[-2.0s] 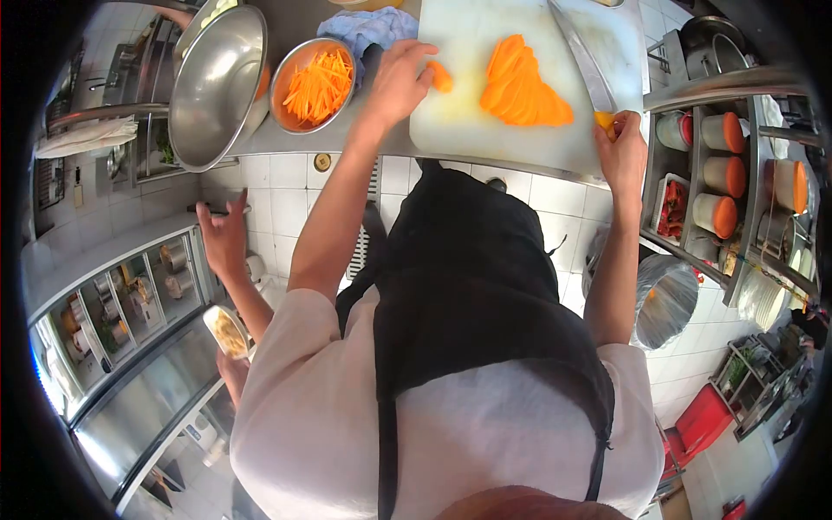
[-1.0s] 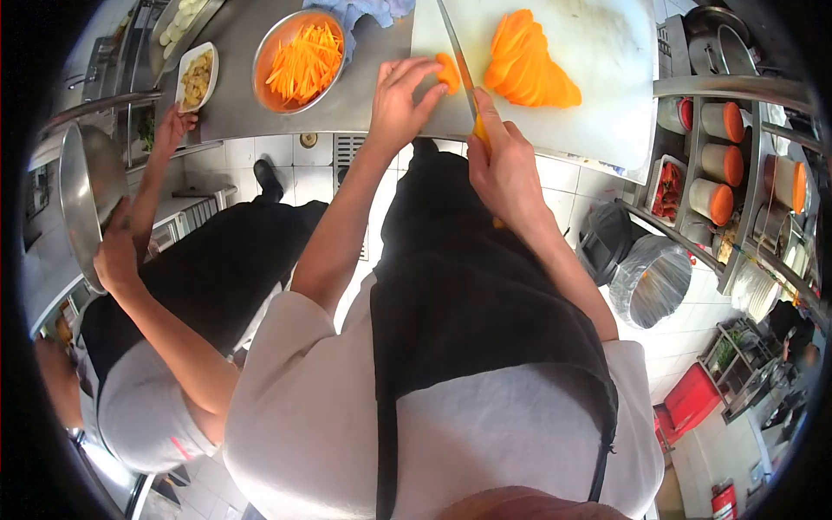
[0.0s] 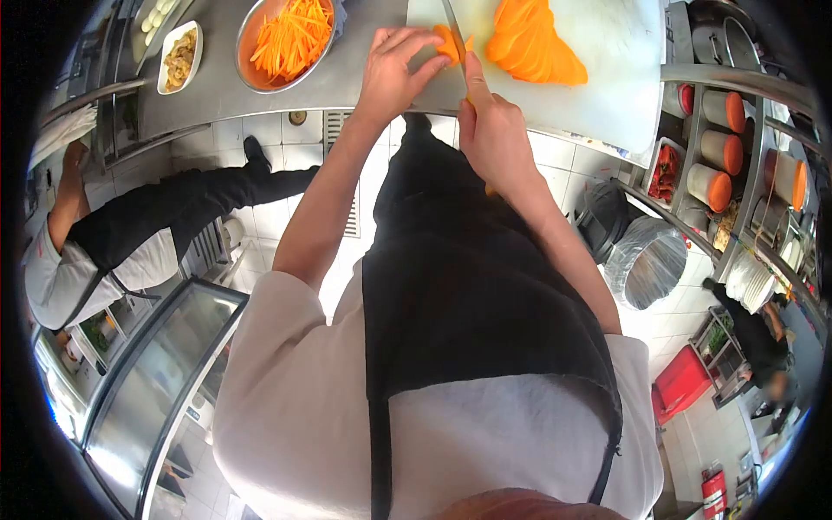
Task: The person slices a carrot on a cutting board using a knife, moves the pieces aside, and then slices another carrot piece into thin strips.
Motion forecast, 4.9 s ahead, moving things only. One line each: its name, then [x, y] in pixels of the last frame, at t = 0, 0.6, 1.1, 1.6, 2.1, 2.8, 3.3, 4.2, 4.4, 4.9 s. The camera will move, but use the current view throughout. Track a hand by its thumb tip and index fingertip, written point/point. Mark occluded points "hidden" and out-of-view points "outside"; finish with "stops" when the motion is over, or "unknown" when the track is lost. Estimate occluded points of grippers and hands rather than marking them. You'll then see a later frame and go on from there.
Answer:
yellow-handled chef's knife: [464, 65] [576, 61] [632, 73] [627, 70] [627, 70] [627, 70] [623, 58] stops
small carrot piece: [446, 44] [452, 41] [477, 47] [551, 80] [512, 48] [474, 23] stops
left hand: [446, 60]/[439, 41] [439, 51]/[429, 34] [466, 49]/[456, 44] [589, 106]/[592, 101] [452, 31]/[448, 15] [451, 29]/[459, 15] [448, 17]/outside [452, 44]/[449, 21] [455, 45]/[452, 22] [459, 18]/outside
right hand: [462, 106]/[472, 59] [580, 102]/[590, 68] [626, 116]/[644, 95] [610, 130]/[608, 114] [704, 327]/[704, 339] [653, 135]/[663, 127] [616, 104]/[639, 98] stops

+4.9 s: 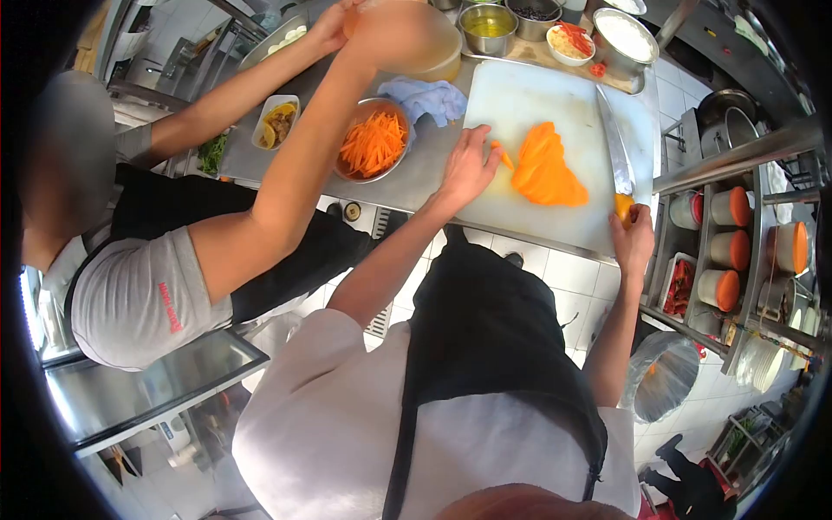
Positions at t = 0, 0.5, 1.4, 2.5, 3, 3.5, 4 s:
yellow-handled chef's knife: [621, 175] [623, 169] [522, 165] [514, 162] [514, 165] [510, 162] [513, 155]
right hand: [614, 215]/[632, 209] [619, 201]/[630, 191] [521, 211]/[536, 166] [517, 192]/[525, 155] [514, 199]/[524, 156] [508, 201]/[521, 158] [516, 186]/[521, 145]

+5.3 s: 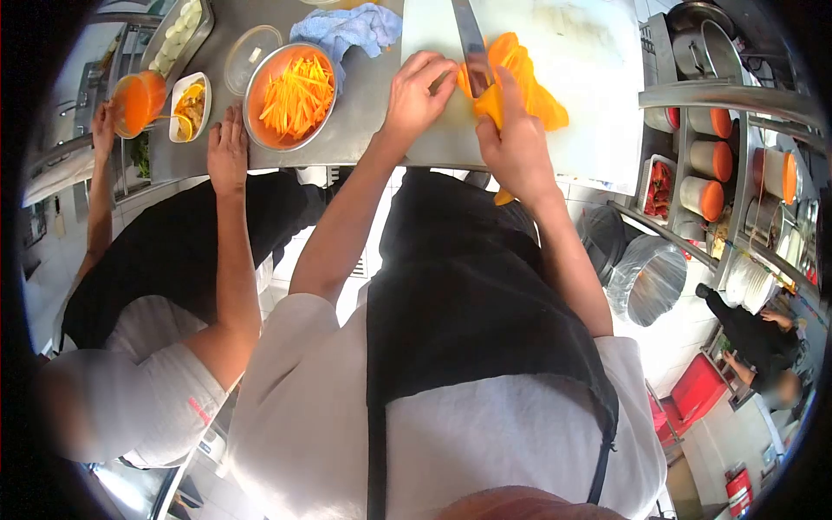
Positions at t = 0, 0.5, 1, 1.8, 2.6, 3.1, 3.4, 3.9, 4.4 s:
yellow-handled chef's knife: [480, 75] [598, 98] [607, 110] stops
small carrot piece: [464, 79] [471, 78] [469, 75] [465, 80] [465, 83] [464, 86] [455, 84] [429, 95] [432, 87]
left hand: [452, 73]/[453, 65] [469, 95]/[467, 61] [472, 51]/[495, 34] [456, 83]/[461, 60] [454, 84]/[456, 64] [457, 93]/[464, 72] [440, 90]/[449, 72] [419, 101]/[431, 82] [417, 100]/[433, 78]
right hand: [487, 120]/[498, 70] [602, 144]/[612, 111] [605, 148]/[619, 127] [472, 58]/[479, 50] [495, 25]/[497, 12] [471, 55]/[471, 42] [455, 50]/[461, 39] [427, 84]/[438, 52] [415, 82]/[421, 67]

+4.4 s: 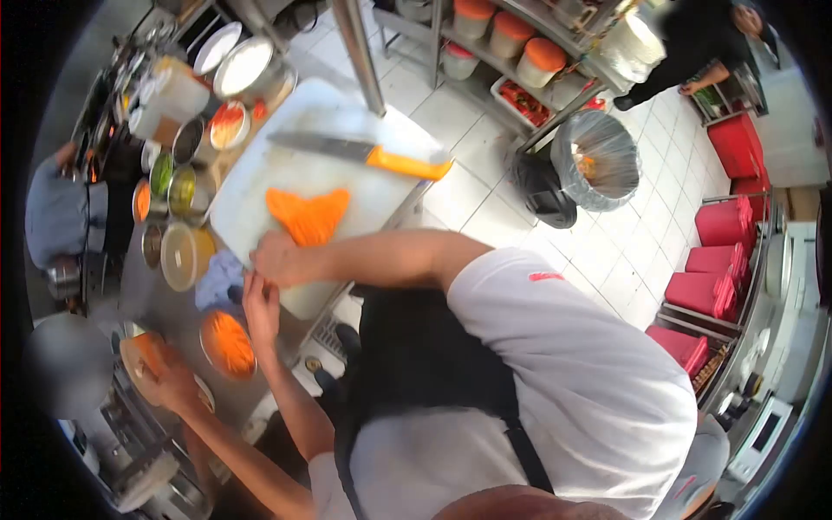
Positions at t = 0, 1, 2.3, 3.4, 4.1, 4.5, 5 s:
small carrot piece: [271, 273] [267, 261] [239, 234] stops
left hand: [274, 286]/[267, 267] [266, 267]/[261, 259] [299, 205]/[293, 191] [322, 234]/[302, 201] [333, 242]/[311, 202] [335, 242]/[313, 200] [293, 221]/[279, 199]
right hand: [271, 274]/[267, 262] [259, 240]/[252, 229] [343, 244]/[321, 182] [328, 246]/[317, 197] [345, 236]/[326, 195] [342, 229]/[328, 203] [334, 246]/[310, 198]

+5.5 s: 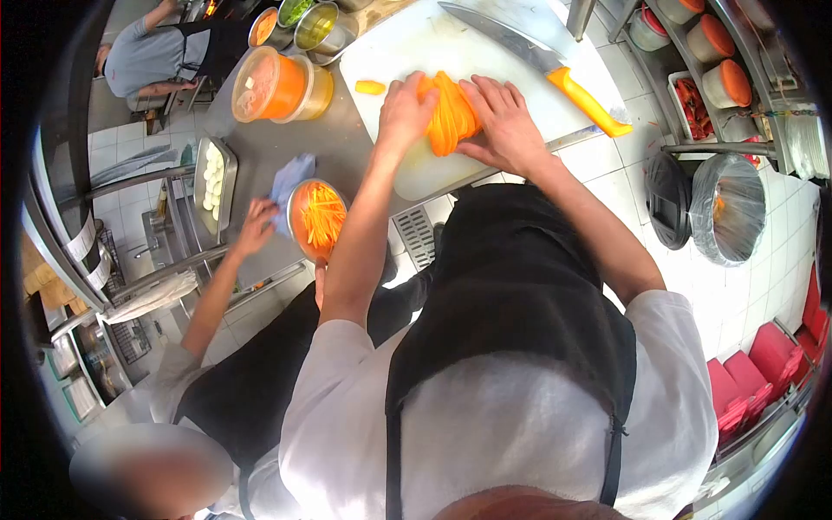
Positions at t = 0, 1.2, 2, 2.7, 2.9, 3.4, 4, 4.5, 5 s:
pile of carrot slices: [447, 113] [455, 113] [468, 110] [459, 108] [449, 112] stops
left hand: [435, 93]/[417, 73] [465, 129]/[455, 83] [474, 130]/[467, 85] [477, 129]/[462, 84] [431, 104]/[418, 76] [419, 111]/[402, 96] [418, 109]/[407, 97] [418, 103]/[410, 93] [420, 99]/[410, 86]
right hand: [460, 144]/[465, 83] [465, 137]/[468, 87] [502, 123]/[497, 87] [489, 128]/[470, 85] [482, 130]/[470, 84] stops

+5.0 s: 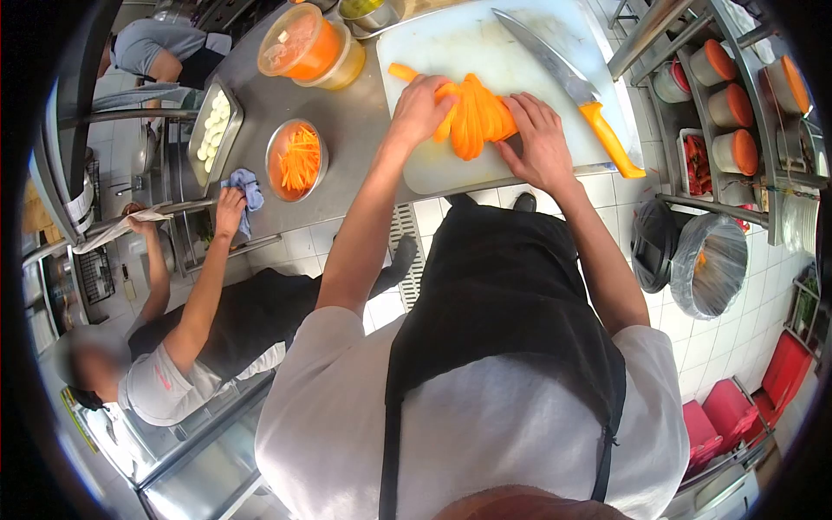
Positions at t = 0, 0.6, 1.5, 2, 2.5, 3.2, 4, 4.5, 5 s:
yellow-handled chef's knife: [578, 91] [578, 91] [578, 91] [578, 91] [578, 91] [578, 91] [561, 111] [534, 107] [530, 104]
pile of carrot slices: [476, 114] [474, 112] [478, 117] [483, 120] [487, 118] [492, 116] [501, 118] stops
left hand: [454, 98]/[447, 82] [454, 101]/[441, 96] [458, 108]/[440, 105] [480, 122]/[472, 85] [500, 149]/[498, 97] [499, 140]/[497, 93] [495, 127]/[495, 106] stops
right hand: [502, 142]/[507, 98] [497, 137]/[501, 93] [504, 142]/[506, 100] [505, 143]/[508, 100] [503, 144]/[510, 98] [507, 142]/[516, 105] [560, 148]/[573, 125] [546, 156]/[547, 108] [539, 159]/[544, 110]

